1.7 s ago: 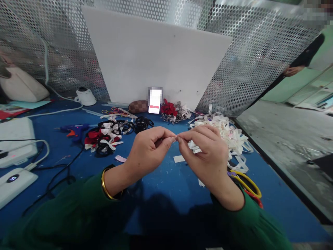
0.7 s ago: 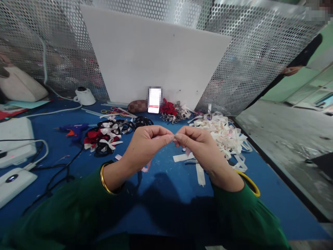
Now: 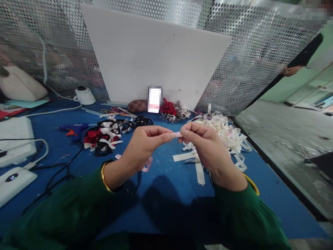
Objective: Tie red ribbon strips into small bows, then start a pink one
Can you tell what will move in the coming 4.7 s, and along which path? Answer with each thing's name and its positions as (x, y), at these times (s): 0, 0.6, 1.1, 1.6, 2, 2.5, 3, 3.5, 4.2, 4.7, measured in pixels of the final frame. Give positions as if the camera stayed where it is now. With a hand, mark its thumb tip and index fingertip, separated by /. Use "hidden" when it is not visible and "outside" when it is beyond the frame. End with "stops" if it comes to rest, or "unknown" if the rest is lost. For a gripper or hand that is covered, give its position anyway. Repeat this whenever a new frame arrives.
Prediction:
right hand: (181, 130)/(182, 138) (186, 129)/(189, 138) (180, 132)/(181, 140) (181, 131)/(182, 138) (183, 129)/(186, 137) (182, 129)/(184, 136) (186, 128)/(182, 124) (175, 135)/(174, 138) (184, 127)/(180, 123) (181, 130)/(183, 138)

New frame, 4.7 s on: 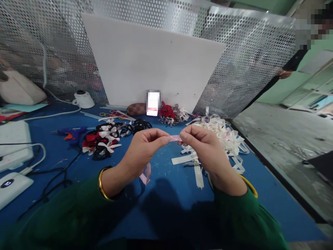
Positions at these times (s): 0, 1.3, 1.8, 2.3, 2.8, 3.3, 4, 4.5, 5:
pink ribbon strip: (174, 138) (171, 138) (170, 143) (171, 145) (169, 141) (170, 144) (171, 136) (170, 140) (172, 145)
left hand: (174, 137)/(172, 142) (172, 136)/(171, 142) (172, 141)/(170, 148) (175, 145)/(166, 151) (173, 139)/(169, 146) (174, 143)/(165, 150) (170, 134)/(158, 143) (174, 135)/(170, 141) (176, 142)/(168, 149)
right hand: (180, 133)/(181, 141) (174, 140)/(173, 141) (173, 144)/(174, 146) (175, 146)/(176, 151) (173, 143)/(174, 145) (174, 146)/(175, 149) (185, 149)/(182, 153) (173, 141)/(173, 143) (173, 145)/(176, 149)

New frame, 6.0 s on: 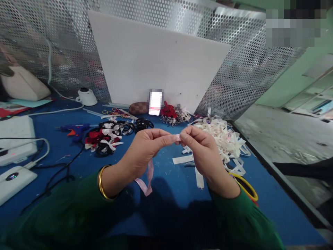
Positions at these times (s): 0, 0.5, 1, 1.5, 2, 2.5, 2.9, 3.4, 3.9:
pink ribbon strip: (177, 138) (176, 138) (176, 137) (169, 138) (164, 154) (165, 157) (166, 156) (167, 159) (169, 161)
left hand: (178, 135)/(175, 142) (180, 139)/(179, 143) (177, 136)/(175, 141) (176, 137)/(175, 138) (182, 143)/(177, 149) (180, 138)/(176, 144) (178, 137)/(178, 142) (174, 139)/(176, 144) (177, 141)/(177, 148)
right hand: (180, 134)/(182, 143) (182, 133)/(180, 137) (179, 136)/(179, 137) (184, 135)/(180, 136) (186, 136)/(181, 138) (196, 131)/(190, 126) (180, 138)/(179, 138) (181, 140)/(178, 142) (183, 139)/(178, 143)

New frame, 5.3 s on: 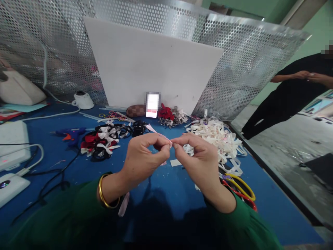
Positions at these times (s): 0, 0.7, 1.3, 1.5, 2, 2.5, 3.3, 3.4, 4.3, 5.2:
pink ribbon strip: (164, 162) (165, 163) (160, 166) (159, 166) (158, 164) (158, 165) (158, 168) (159, 168) (157, 162) (156, 167)
left hand: (169, 146)/(170, 152) (170, 143)/(170, 150) (172, 143)/(167, 154) (171, 145)/(168, 155) (171, 143)/(168, 152) (171, 145)/(169, 153) (172, 147)/(168, 157) (172, 146)/(168, 157) (170, 138)/(168, 148) (174, 144)/(169, 154)
right hand: (177, 145)/(171, 145) (177, 140)/(174, 140) (174, 146)/(172, 147) (174, 146)/(174, 150) (172, 143)/(173, 145) (172, 145)/(177, 149) (176, 146)/(177, 152) (176, 146)/(177, 152) (184, 137)/(186, 145) (173, 147)/(173, 153)

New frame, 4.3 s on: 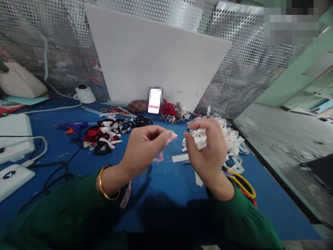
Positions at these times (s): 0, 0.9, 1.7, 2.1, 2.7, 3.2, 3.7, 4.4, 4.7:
pink ribbon strip: (161, 157) (160, 161) (163, 161) (158, 163) (153, 154) (153, 153) (151, 156) (157, 154) (159, 152)
left hand: (174, 133)/(172, 142) (178, 139)/(173, 149) (178, 137)/(173, 148) (176, 138)/(172, 146) (164, 120)/(161, 129) (169, 120)/(167, 126) (167, 122)/(163, 134) (167, 123)/(167, 133) (169, 125)/(168, 132)
right hand: (189, 132)/(190, 141) (177, 142)/(177, 147) (177, 140)/(178, 145) (174, 140)/(175, 144) (178, 148)/(179, 155) (181, 123)/(183, 131) (168, 130)/(164, 129) (176, 126)/(170, 128) (173, 127)/(170, 131)

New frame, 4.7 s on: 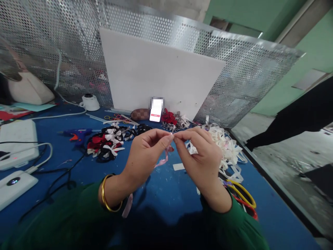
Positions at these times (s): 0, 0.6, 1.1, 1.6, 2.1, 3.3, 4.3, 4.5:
pink ribbon strip: (165, 159) (163, 162) (163, 163) (159, 164) (156, 168) (187, 143) (219, 138) (236, 141)
left hand: (175, 134)/(173, 141) (175, 142)/(174, 141) (174, 142)/(175, 140) (175, 142)/(175, 141) (179, 141)/(177, 147) (182, 145)/(177, 151) stops
right hand: (178, 136)/(175, 140) (180, 138)/(176, 143) (177, 139)/(174, 142) (180, 132)/(173, 129) (176, 136)/(180, 143) (235, 121)/(238, 128) (307, 116)/(302, 132) unknown

